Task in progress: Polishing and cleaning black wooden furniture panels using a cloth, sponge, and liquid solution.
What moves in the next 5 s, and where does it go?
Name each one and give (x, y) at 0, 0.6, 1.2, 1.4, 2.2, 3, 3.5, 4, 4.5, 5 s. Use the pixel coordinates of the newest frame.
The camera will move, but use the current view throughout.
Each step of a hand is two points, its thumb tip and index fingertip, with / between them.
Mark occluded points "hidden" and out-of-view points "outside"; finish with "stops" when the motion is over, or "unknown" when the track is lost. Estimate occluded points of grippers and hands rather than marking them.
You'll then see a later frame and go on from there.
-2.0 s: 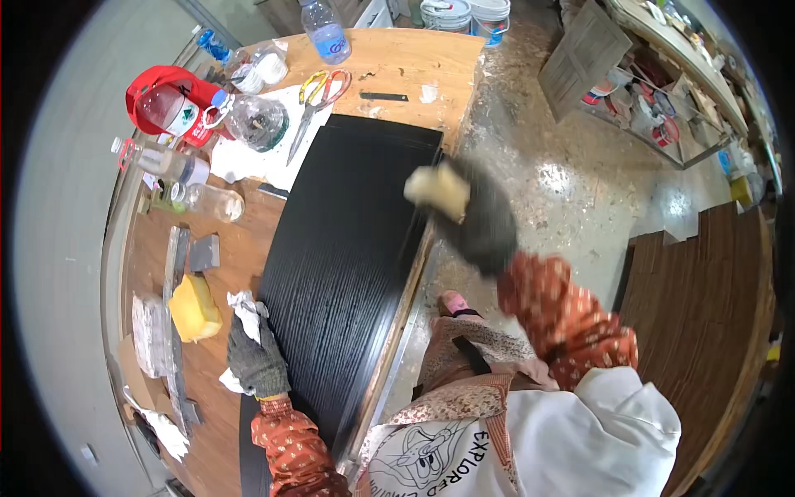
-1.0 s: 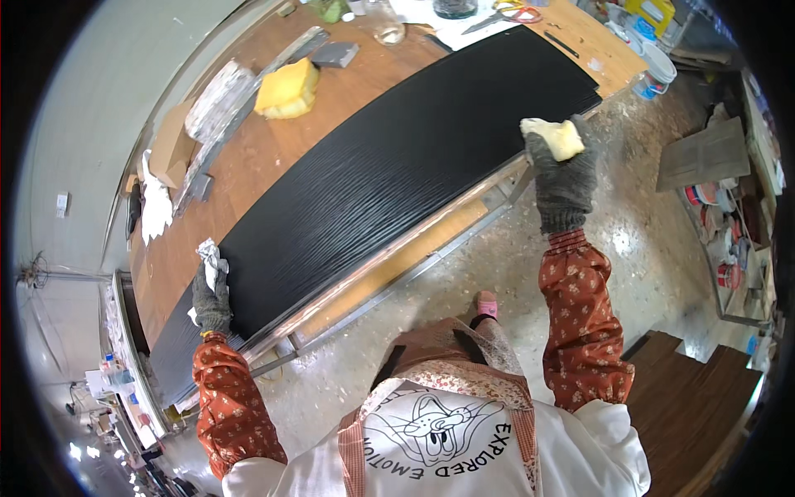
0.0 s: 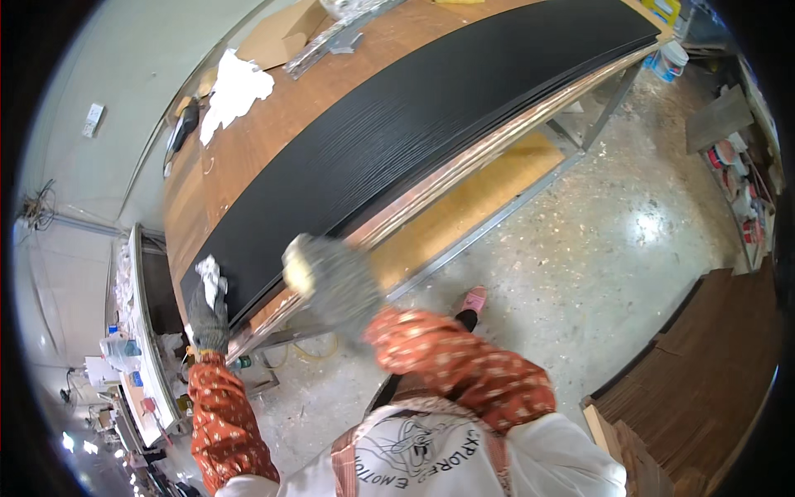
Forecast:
long black wooden panel: (416, 109) (416, 109) (416, 109) (416, 109) (416, 109) (416, 109) (426, 159) (415, 141) (391, 144) (351, 173)
crumpled white cloth: (209, 280) (212, 406) (225, 393) (226, 394) (235, 398) (194, 344) (215, 282) (191, 308) (188, 306) (158, 314)
pale yellow polishing sponge: (298, 267) (232, 331) (195, 366) (200, 347) (192, 317) (169, 225) (314, 220) (296, 223) (276, 225) (223, 220)
left hand: (219, 292)/(207, 276) (200, 400)/(206, 395) (217, 396)/(224, 387) (219, 400)/(225, 390) (230, 406)/(234, 400) (189, 352)/(195, 339) (223, 287)/(219, 271) (198, 293)/(197, 278) (184, 290)/(186, 289) (165, 304)/(162, 307)
right hand: (305, 278)/(297, 252) (232, 339)/(221, 320) (201, 373)/(186, 357) (204, 350)/(196, 342) (196, 319)/(188, 314) (169, 239)/(166, 210) (301, 220)/(331, 199) unknown

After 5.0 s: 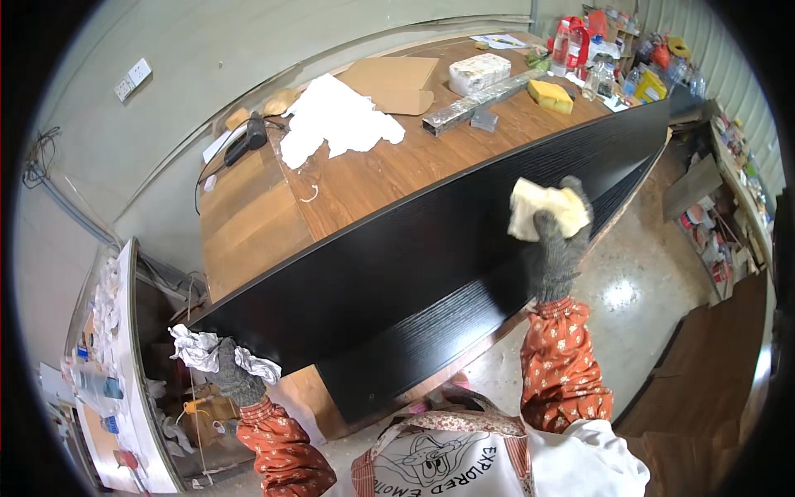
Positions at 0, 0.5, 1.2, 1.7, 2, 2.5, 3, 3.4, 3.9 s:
long black wooden panel: (478, 230) (346, 292) (379, 276) (522, 220) (555, 214) (654, 186) (639, 178) (632, 152) (662, 136)
crumpled white cloth: (209, 352) (232, 363) (226, 359) (184, 368) (208, 287) (442, 213) (427, 213) (418, 216) (581, 153)
pale yellow polishing sponge: (547, 209) (181, 338) (107, 290) (510, 121) (501, 120) (613, 109) (666, 123) (628, 132) (664, 115)
left hand: (225, 339)/(218, 343) (247, 346)/(226, 338) (198, 345)/(189, 356) (154, 351)/(160, 363) (220, 269)/(220, 265) (427, 224)/(417, 175) (417, 197)/(414, 181) (392, 178)/(415, 184) (579, 147)/(574, 141)
right hand: (539, 213)/(572, 185) (220, 340)/(192, 293) (154, 300)/(128, 225) (495, 123)/(530, 90) (473, 132)/(508, 92) (569, 113)/(580, 91) (645, 123)/(657, 119) (600, 145)/(600, 121) (648, 129)/(647, 104)

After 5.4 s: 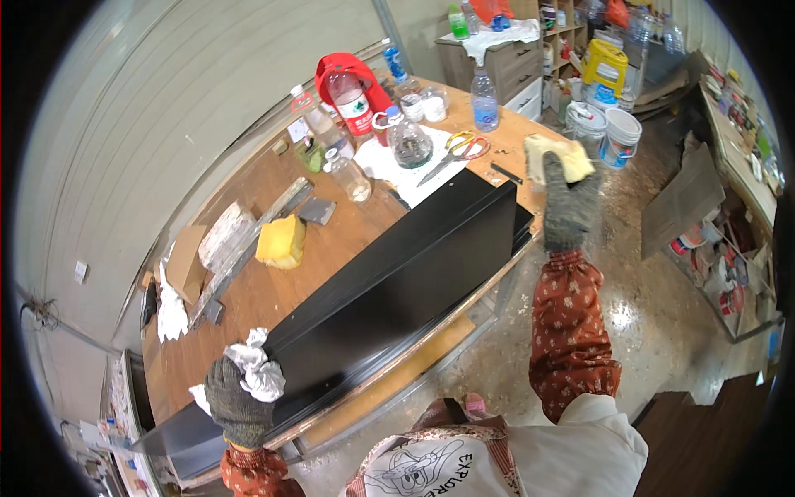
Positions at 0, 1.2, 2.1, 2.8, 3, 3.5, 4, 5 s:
long black wooden panel: (317, 348) (322, 314) (322, 300) (324, 331) (321, 319) (290, 351) (281, 358) (280, 354)
crumpled white cloth: (255, 369) (241, 340) (211, 366) (514, 130) (524, 153) (455, 190) (278, 311) (339, 246)
pale yellow polishing sponge: (556, 159) (482, 156) (430, 201) hidden hidden hidden hidden hidden
left hand: (258, 361)/(251, 356) (258, 340)/(239, 322) (182, 384)/(177, 381) (179, 395)/(172, 387) (175, 395)/(167, 387) (180, 386)/(178, 383) (179, 381)/(177, 379) (179, 376)/(177, 374)
right hand: (545, 160)/(579, 142) (477, 162)/(498, 136) (226, 361)/(213, 330) (508, 143)/(523, 148) (524, 165)/(539, 162) (443, 202)/(449, 183) (292, 320)/(281, 301) (360, 233)/(333, 223)

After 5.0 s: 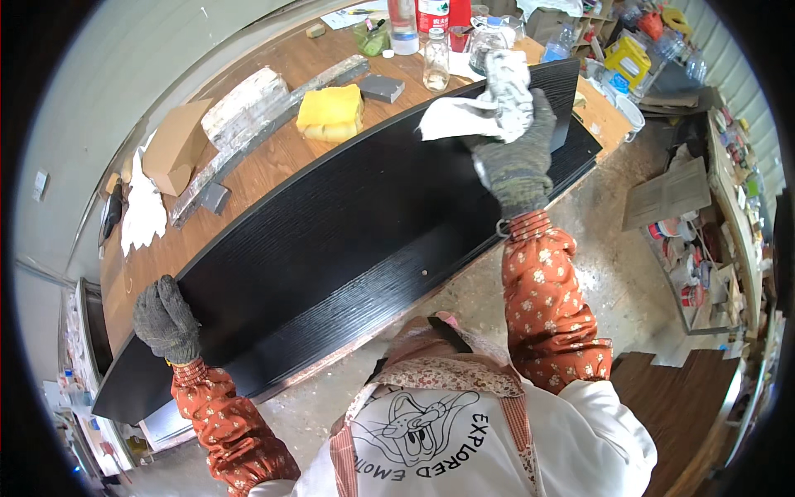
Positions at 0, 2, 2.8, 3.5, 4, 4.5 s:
long black wooden panel: (329, 242) (295, 289) (201, 341) (215, 340) (215, 375) (200, 369)
crumpled white cloth: (494, 102) (421, 267) (378, 115) (367, 233) (198, 363) (192, 290)
left hand: (167, 284)/(163, 282) (250, 240)/(251, 240) (198, 248)/(196, 276) (239, 252)/(242, 255) (151, 344)/(146, 331) (145, 333)/(144, 322)
right hand: (541, 93)/(488, 79) (443, 273)/(419, 242) (388, 159)/(363, 83) (367, 258)/(334, 231) (174, 373)/(164, 368) (169, 333)/(166, 303)

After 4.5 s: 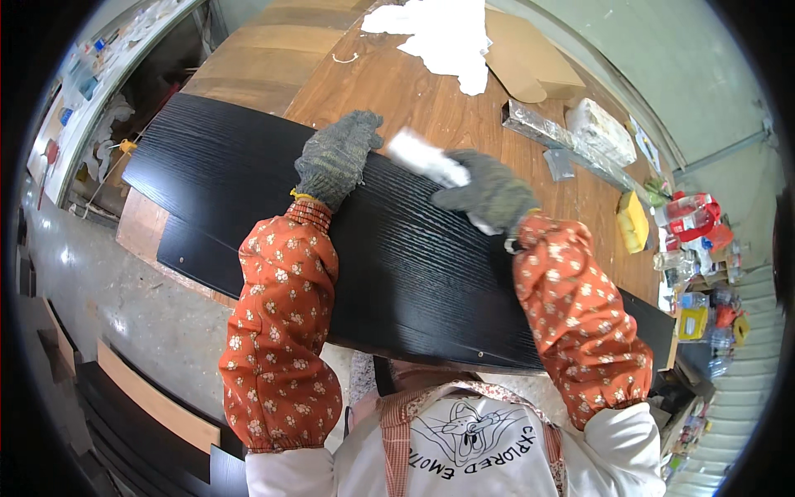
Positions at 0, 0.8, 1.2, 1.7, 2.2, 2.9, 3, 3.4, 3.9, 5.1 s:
long black wooden panel: (416, 267) (478, 292) (490, 284) (601, 320) (572, 322) (595, 374) (602, 381) (597, 400) (576, 407) (544, 470)
crumpled white cloth: (431, 164) (596, 265) (636, 311) (656, 304) (650, 327) (621, 374) (619, 386) (657, 381) (660, 306) (660, 306)
pale yellow polishing sponge: hidden (675, 324) (675, 324) (675, 324) (675, 324) (675, 324) (675, 324) (675, 324) (674, 322) (573, 494)
left hand: (367, 138)/(376, 124) (352, 133)/(351, 130) (371, 153)/(361, 147) (522, 250)/(523, 228) (558, 357)/(562, 333) (606, 425)/(595, 412) (607, 428)/(599, 413) (572, 454)/(567, 443) (550, 491)/(549, 480) outside
right hand: (438, 197)/(453, 162) (602, 286)/(603, 278) (625, 330)/(636, 321) (660, 315)/(661, 309) (647, 340)/(655, 330) (628, 393)/(636, 379) (626, 399)/(634, 388) (662, 390)/(675, 381) (678, 310)/(682, 303) (590, 487)/(590, 495)

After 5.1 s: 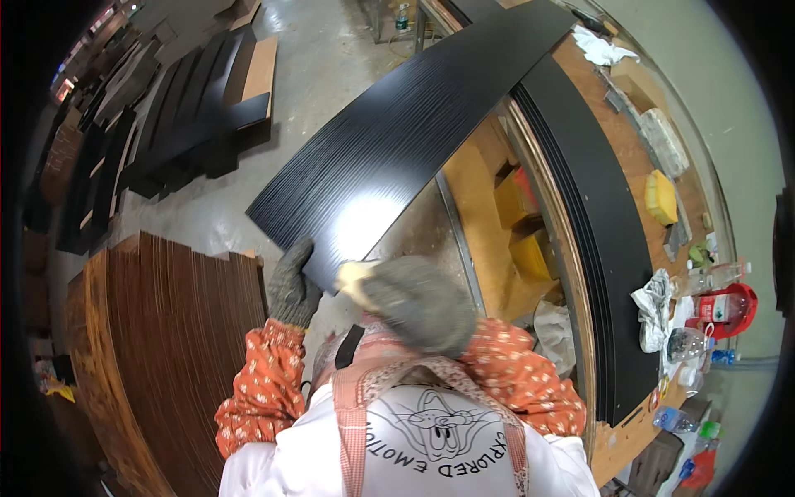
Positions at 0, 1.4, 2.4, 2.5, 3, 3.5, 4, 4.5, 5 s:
long black wooden panel: (429, 106) (433, 78) (431, 50) (432, 63) (450, 38) (461, 39) (460, 57) (448, 39) (464, 45)
pale yellow polishing sponge: (355, 278) (503, 56) (424, 47) (472, 38) (448, 31) (541, 38) (614, 57) (477, 5) hidden
left hand: (309, 246)/(314, 235) (277, 200)/(283, 193) (267, 87)/(279, 84) (249, 94)/(255, 94) (329, 30)/(337, 33) (324, 10)/(335, 15) (307, 25)/(312, 28) (335, 15)/(345, 18) (321, 22)/(332, 26)
right hand: (379, 307)/(369, 276) (497, 65)/(494, 47) (435, 50)/(430, 34) (468, 43)/(467, 30) (452, 30)/(453, 24) (469, 7)/(469, 6) (609, 55)/(632, 61) (504, 7)/outside (490, 11)/(494, 8)

